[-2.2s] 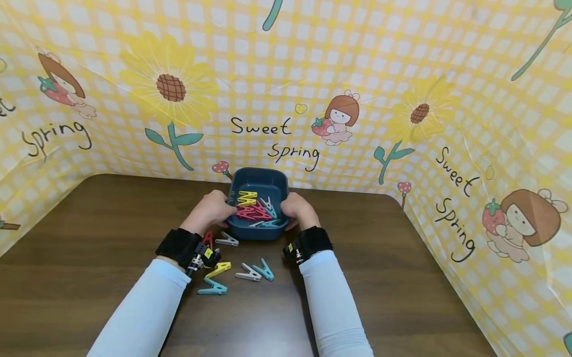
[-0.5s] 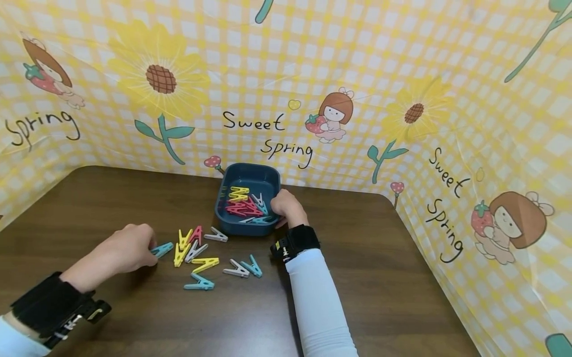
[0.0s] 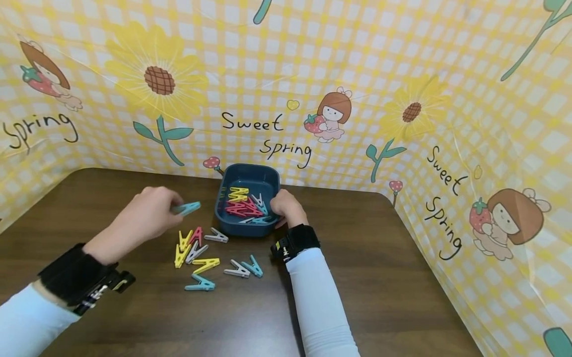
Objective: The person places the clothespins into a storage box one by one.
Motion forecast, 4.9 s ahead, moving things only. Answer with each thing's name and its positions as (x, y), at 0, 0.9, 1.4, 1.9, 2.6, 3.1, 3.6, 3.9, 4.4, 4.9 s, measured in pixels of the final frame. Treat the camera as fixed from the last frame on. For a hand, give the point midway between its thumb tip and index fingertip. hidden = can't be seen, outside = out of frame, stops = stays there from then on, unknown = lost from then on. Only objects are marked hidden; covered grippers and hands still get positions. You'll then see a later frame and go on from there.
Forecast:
teal clothespin: (188, 208) (235, 203) (239, 213) (241, 216) (236, 219) stops
yellow clothespin: (185, 239) (185, 239) (185, 239) (185, 239) (185, 239) (185, 239) (181, 236) (179, 235) (179, 223) (186, 212)
left hand: (175, 213) (221, 204) (227, 207) (230, 212) (215, 194) (174, 223) (178, 228) (178, 222) (182, 211) (189, 204)

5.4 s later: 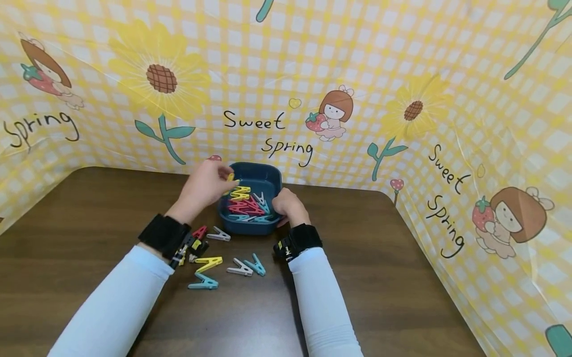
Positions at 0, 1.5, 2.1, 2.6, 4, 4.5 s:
yellow clothespin: (231, 178) (252, 192) stops
yellow clothespin: (181, 257) (181, 257) (181, 257) (181, 257) (172, 249) (171, 249)
left hand: (228, 180) (248, 181) (229, 169) (173, 219) (172, 235) (165, 235)

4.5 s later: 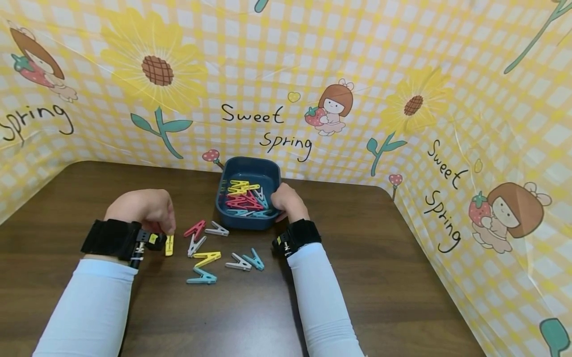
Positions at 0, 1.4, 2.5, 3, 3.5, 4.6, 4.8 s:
yellow clothespin: (169, 245) (200, 194) (242, 180) stops
left hand: (163, 231) (187, 189) (234, 173) (231, 169) (220, 162) (185, 227) (187, 231)

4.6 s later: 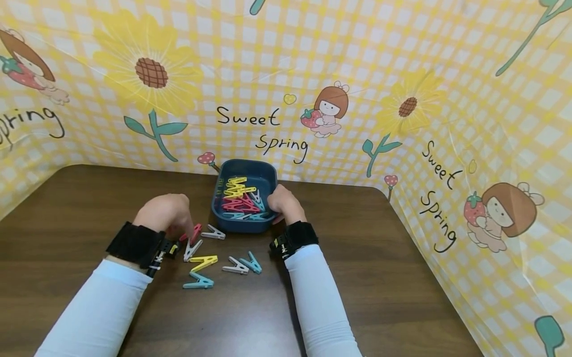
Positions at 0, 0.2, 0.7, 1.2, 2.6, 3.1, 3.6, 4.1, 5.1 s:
red clothespin: (192, 232) (191, 232) (188, 232) (189, 223) (241, 172) (249, 178) (247, 183) stops
left hand: (180, 230) (183, 235) (184, 236) (179, 227) (226, 180) (237, 173) (236, 182) (236, 178) (178, 210)

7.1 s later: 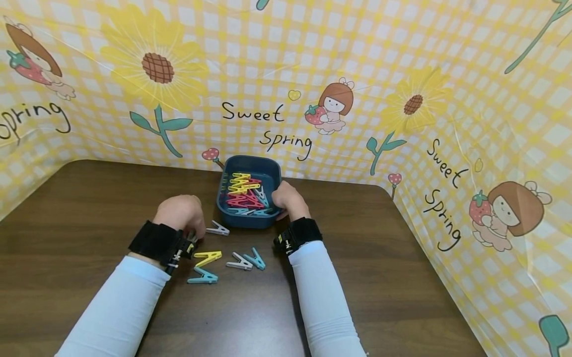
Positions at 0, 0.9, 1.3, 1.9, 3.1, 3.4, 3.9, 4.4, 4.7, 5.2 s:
gray clothespin: (194, 237) (191, 225) (195, 205) (260, 188) (266, 193) stops
left hand: (189, 232) (190, 219) (191, 201) (250, 181) (253, 184) (255, 178) (233, 161) (202, 189) (198, 212) (207, 229)

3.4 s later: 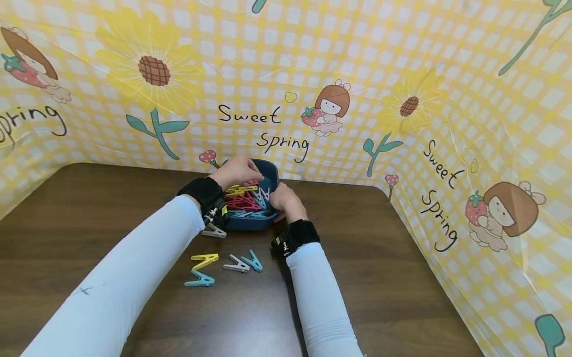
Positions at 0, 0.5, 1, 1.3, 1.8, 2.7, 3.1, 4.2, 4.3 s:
gray clothespin: (214, 231) (214, 231) (214, 231) (214, 231) (216, 233) (216, 234) (213, 233) (221, 216) (224, 203)
left hand: (252, 180) (230, 163) (199, 191) (195, 214) (204, 231) (202, 235) (199, 235) (206, 218) (211, 206)

